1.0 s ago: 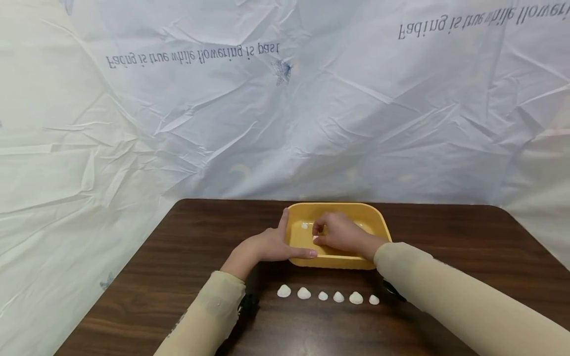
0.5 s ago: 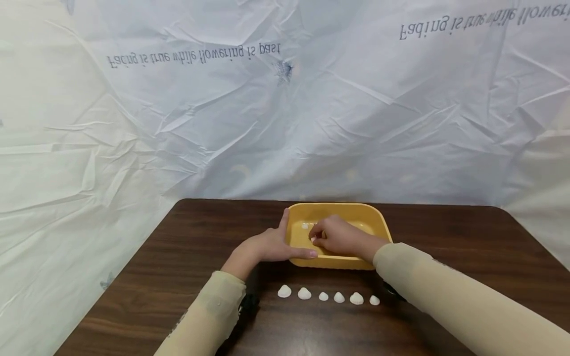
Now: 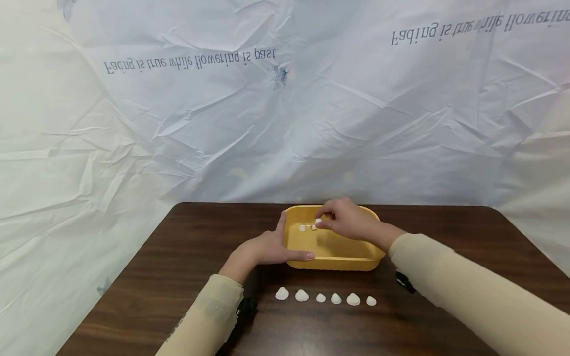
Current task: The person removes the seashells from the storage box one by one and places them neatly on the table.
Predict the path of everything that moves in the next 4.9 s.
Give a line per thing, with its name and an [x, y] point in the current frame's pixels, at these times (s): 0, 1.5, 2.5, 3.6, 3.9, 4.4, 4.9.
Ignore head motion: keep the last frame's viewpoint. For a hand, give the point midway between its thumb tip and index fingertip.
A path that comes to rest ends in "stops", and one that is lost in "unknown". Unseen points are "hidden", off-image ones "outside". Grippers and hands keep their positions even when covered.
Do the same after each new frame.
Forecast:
small white seashell: [318, 221] [389, 300] stops
right hand: [318, 227] [390, 305] [388, 304] [346, 223] [325, 219] [312, 226] [313, 231]

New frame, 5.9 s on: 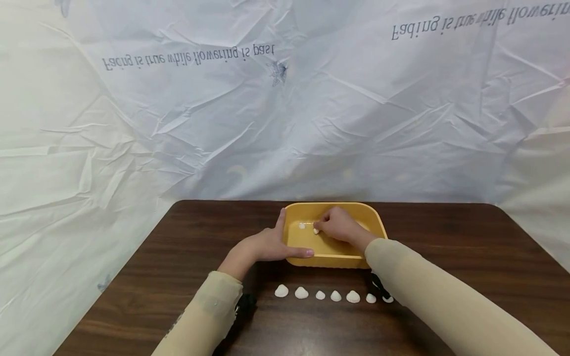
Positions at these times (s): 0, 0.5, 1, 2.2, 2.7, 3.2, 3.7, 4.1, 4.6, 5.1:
small white seashell: [316, 230] [316, 231] [313, 233] [310, 234] [310, 231] [309, 231] [333, 217] [377, 246] [402, 295] [404, 300]
right hand: [320, 231] [316, 233] [313, 234] [309, 236] [310, 235] [309, 234] [334, 220] [379, 249] [404, 301] [405, 304]

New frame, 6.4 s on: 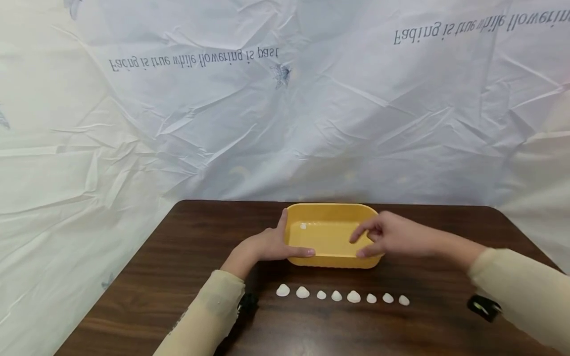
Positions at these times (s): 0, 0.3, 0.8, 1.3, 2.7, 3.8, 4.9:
right hand: [357, 252] [322, 220] [305, 221] [305, 231] [306, 234] [303, 237] [304, 242]

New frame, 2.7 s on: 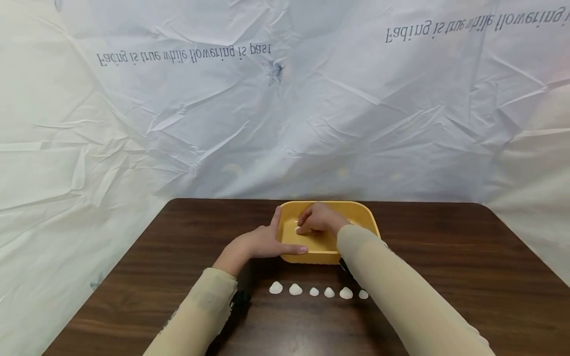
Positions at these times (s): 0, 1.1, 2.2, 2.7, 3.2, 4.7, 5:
small white seashell: [298, 228] [295, 232] [294, 234] [309, 217] [324, 199] [388, 258] [400, 274]
right hand: [299, 232] [296, 235] [298, 239] [307, 221] [328, 206] [388, 263] [401, 280]

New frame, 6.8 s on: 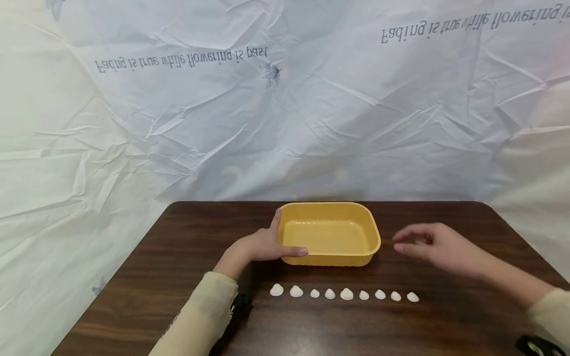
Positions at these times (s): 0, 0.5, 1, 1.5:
right hand: [398, 247] [337, 233] [315, 243] [291, 247]

